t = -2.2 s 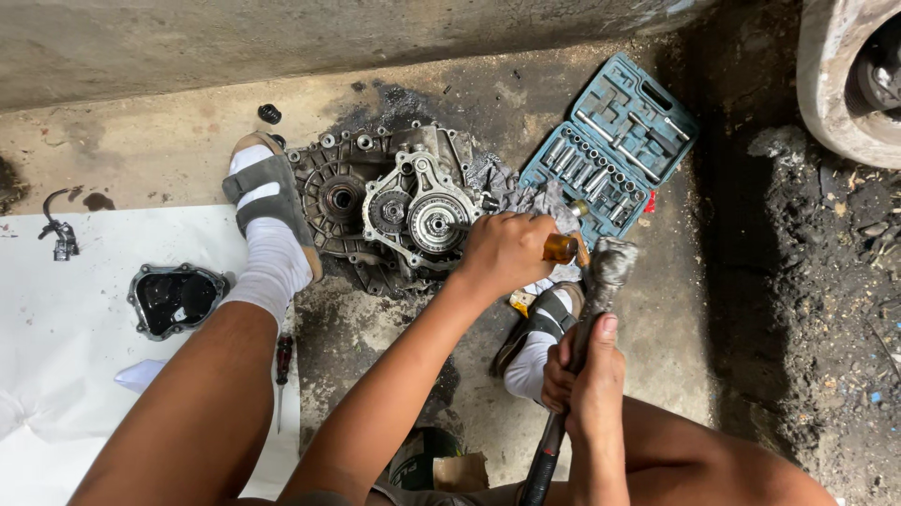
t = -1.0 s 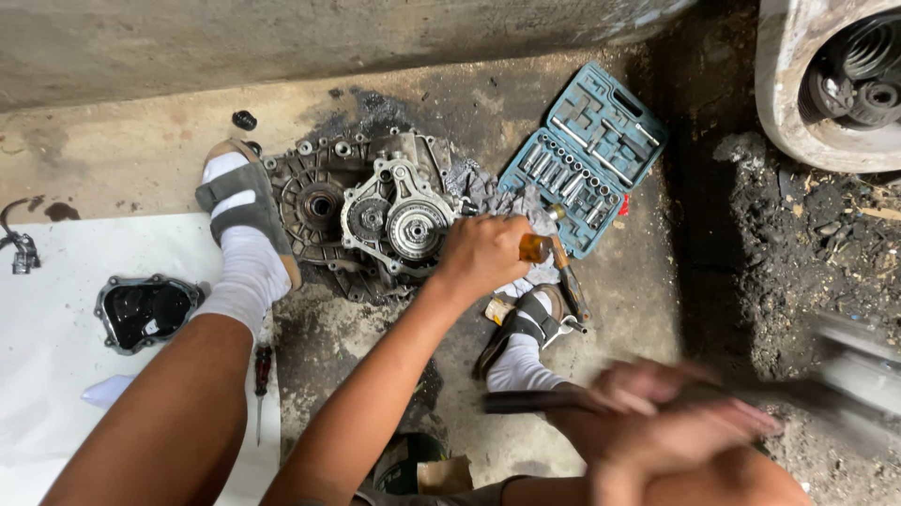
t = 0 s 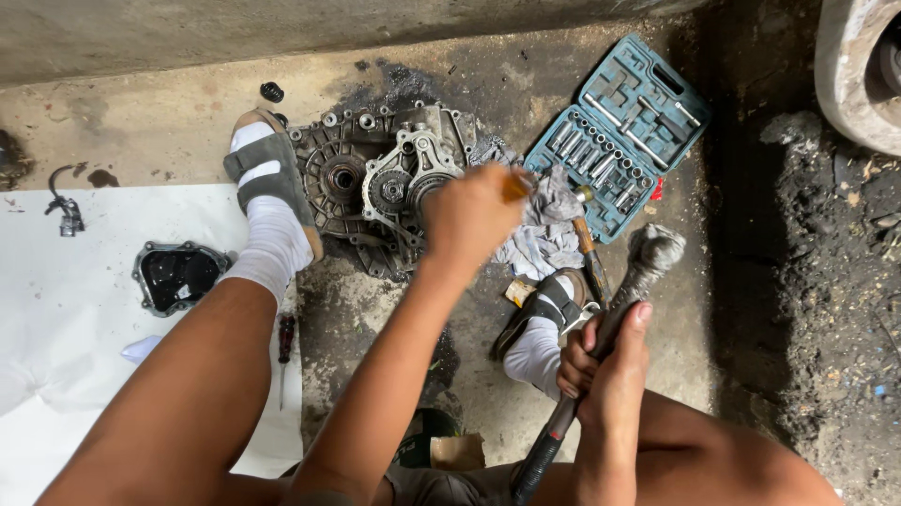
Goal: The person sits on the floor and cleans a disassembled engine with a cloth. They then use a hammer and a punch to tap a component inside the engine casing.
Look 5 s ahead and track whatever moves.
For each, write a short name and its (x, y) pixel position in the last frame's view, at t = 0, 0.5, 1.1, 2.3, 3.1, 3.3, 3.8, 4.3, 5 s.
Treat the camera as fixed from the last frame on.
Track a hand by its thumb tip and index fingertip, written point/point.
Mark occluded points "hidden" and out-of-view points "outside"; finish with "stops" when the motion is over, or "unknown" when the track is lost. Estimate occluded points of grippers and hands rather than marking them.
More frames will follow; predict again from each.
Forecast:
metal hammer with black grip: (598, 351) (573, 357) (571, 361) (492, 331) (465, 336) (471, 351) (477, 358) (466, 356) (444, 351)
amber-handled screwdriver (punch): (507, 188) (423, 193) (434, 179) (404, 204) (394, 410) (396, 389) (323, 172) (209, 157) (292, 208)
left hand: (508, 194)/(503, 187) (433, 210)/(414, 190) (443, 193)/(415, 171) (402, 212)/(411, 181) (415, 381)/(397, 384) (419, 369)/(407, 358) (406, 136)/(409, 154) (239, 84)/(304, 156) (358, 165)/(381, 206)
right hand: (652, 307)/(594, 345) (626, 299)/(576, 339) (618, 296)/(573, 336) (503, 282)/(495, 304) (464, 309)/(464, 311) (468, 325)/(465, 329) (473, 330)/(473, 340) (466, 335)/(466, 343) (442, 346)/(440, 348)

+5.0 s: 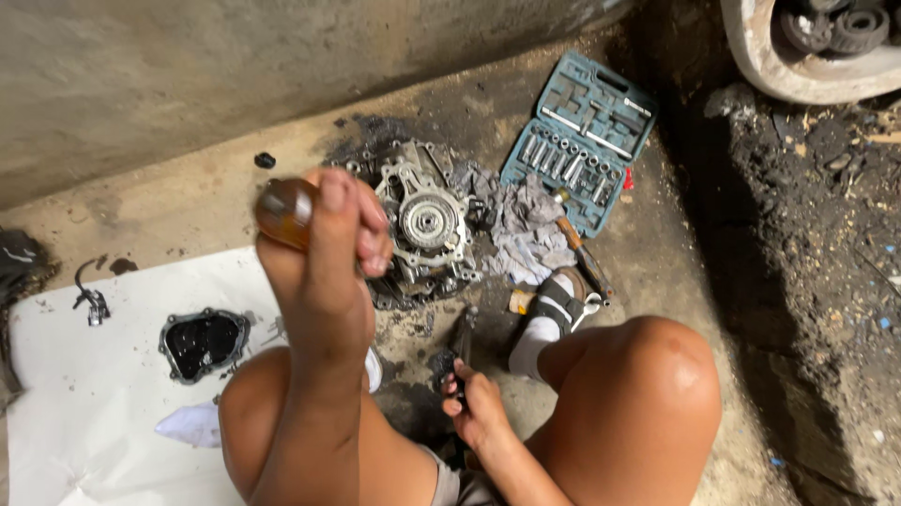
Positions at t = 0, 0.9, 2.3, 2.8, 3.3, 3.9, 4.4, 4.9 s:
metal hammer with black grip: (460, 368) (456, 352) (475, 357) (474, 361) (473, 362) (494, 365) (495, 383) (535, 340)
amber-handled screwdriver (punch): (298, 222) (476, 230) (504, 254) (504, 253) (506, 255) (514, 287) (516, 288) (508, 262)
left hand: (343, 179)/(368, 211) (516, 233)/(480, 244) (526, 272)/(510, 256) (528, 268)/(510, 254) (528, 267)/(511, 255) (517, 300)/(523, 276) (537, 311)/(506, 289) (534, 279)/(513, 260)
right hand: (458, 363)/(457, 366) (453, 362)/(451, 368) (473, 349)/(472, 350) (471, 349)/(471, 351) (472, 350)/(470, 352) (466, 343)/(470, 350) (466, 344)/(469, 357) (544, 289)/(534, 306)

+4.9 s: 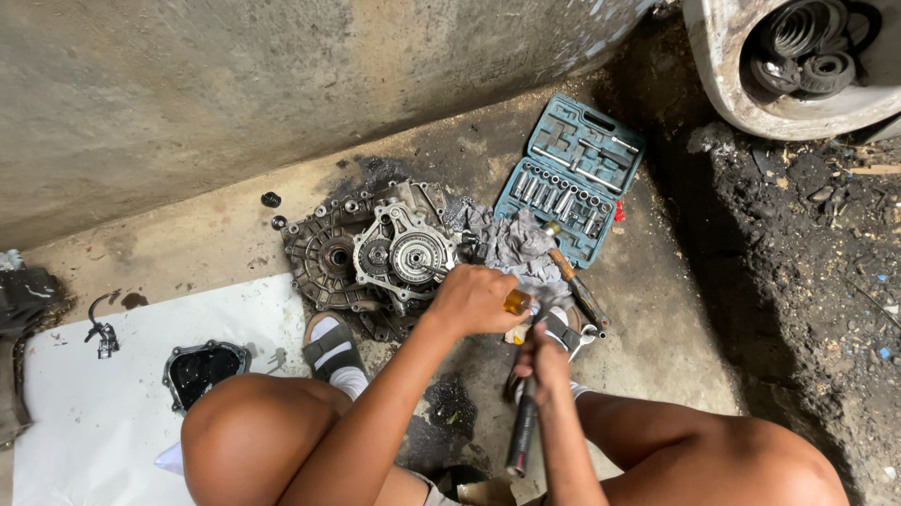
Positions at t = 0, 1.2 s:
left hand: (526, 312)/(505, 294) (525, 279)/(502, 284)
right hand: (540, 321)/(530, 337) (546, 335)/(534, 369)

